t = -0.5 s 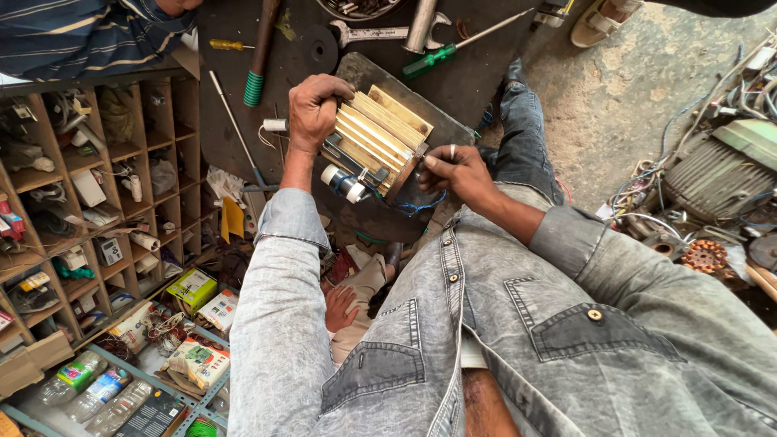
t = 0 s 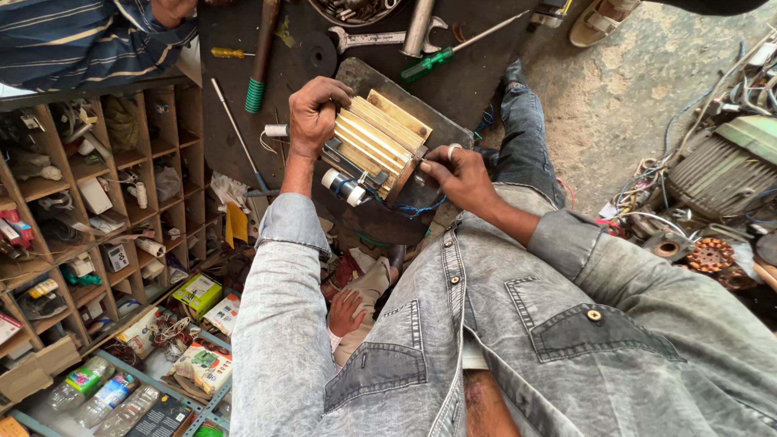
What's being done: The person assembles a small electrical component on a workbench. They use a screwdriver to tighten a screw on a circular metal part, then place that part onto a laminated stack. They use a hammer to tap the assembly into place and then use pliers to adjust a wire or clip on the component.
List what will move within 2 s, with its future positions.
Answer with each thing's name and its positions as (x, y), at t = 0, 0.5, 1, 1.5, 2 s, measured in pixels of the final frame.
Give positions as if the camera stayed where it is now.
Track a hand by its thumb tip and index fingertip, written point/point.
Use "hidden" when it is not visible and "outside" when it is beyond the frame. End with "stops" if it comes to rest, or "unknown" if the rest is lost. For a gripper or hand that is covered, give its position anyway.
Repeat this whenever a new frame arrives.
left hand: (327, 101)/(346, 98) (322, 99)/(341, 92) (321, 98)/(340, 90) (319, 95)/(337, 89) (289, 148)/(293, 138)
right hand: (426, 164)/(424, 166) (427, 160)/(422, 173) (423, 157)/(420, 170) (428, 155)/(421, 169) (428, 154)/(430, 151)

